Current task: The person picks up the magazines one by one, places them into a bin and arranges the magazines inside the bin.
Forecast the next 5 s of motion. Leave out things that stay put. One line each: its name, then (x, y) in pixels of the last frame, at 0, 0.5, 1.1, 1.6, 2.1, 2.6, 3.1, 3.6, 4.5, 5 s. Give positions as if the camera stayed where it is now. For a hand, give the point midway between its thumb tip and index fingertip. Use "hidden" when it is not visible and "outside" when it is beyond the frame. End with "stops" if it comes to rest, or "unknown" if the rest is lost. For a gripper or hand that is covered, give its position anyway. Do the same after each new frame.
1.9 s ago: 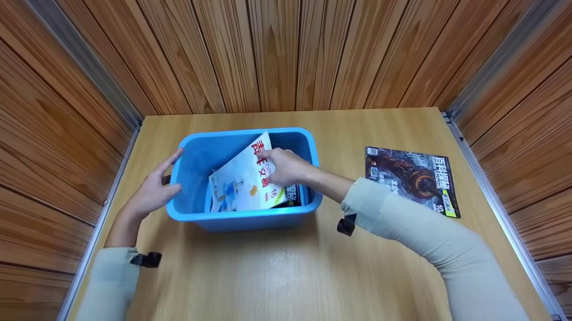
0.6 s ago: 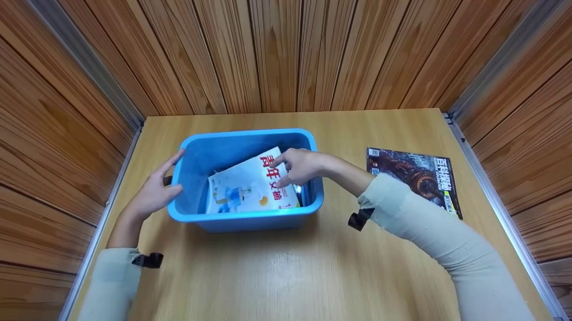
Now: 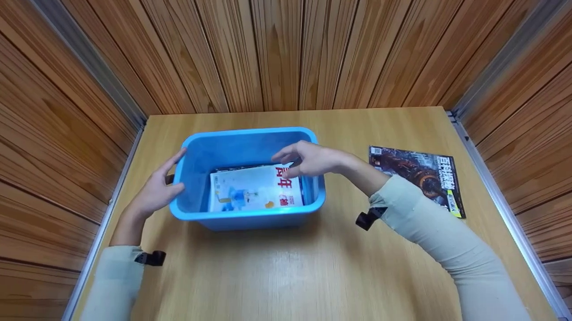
right hand: (281, 170) (284, 159) (302, 158) (330, 157) (351, 160) (371, 159) (394, 154) (422, 144) (437, 144) (432, 158)

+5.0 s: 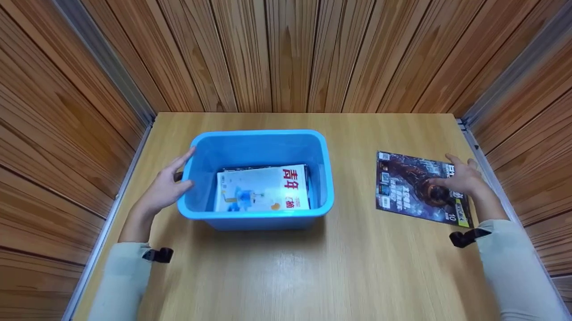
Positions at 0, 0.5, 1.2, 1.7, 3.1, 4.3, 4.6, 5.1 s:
dark magazine with sci-fi cover: (422, 187) (422, 187) (422, 187) (421, 186) (408, 183) (400, 176) (397, 176) (402, 168)
right hand: (441, 166) (439, 179) (442, 183) (443, 185) (443, 182) (438, 171) (434, 168) (436, 162)

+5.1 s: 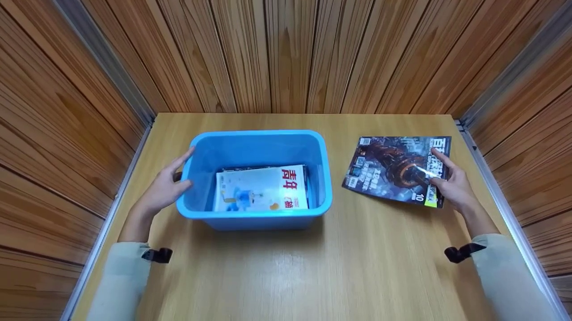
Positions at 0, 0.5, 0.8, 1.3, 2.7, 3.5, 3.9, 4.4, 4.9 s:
dark magazine with sci-fi cover: (399, 169) (402, 163) (402, 163) (407, 162) (412, 133) stops
left hand: (198, 163) (198, 166) (199, 167) (199, 167) (198, 168) (228, 177) (245, 173) (263, 157) (275, 148)
right hand: (434, 162) (436, 160) (437, 160) (442, 160) (452, 131) stops

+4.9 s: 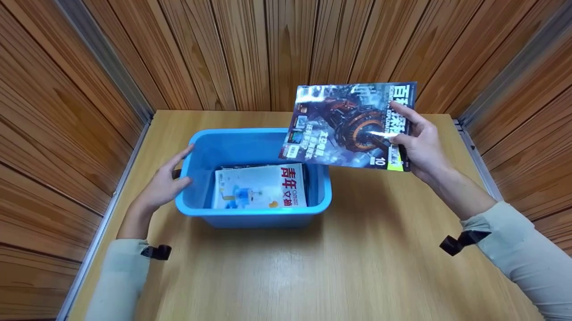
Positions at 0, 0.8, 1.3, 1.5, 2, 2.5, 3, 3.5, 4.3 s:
dark magazine with sci-fi cover: (349, 125) (348, 125) (345, 124) (344, 124) (345, 125) (348, 124) (341, 126) (335, 130) (333, 134)
left hand: (198, 161) (232, 140) (252, 132) (255, 128) (268, 109) (282, 99) stops
right hand: (394, 120) (393, 119) (394, 119) (394, 119) (391, 119) (390, 119) (375, 117) (360, 117) (355, 128)

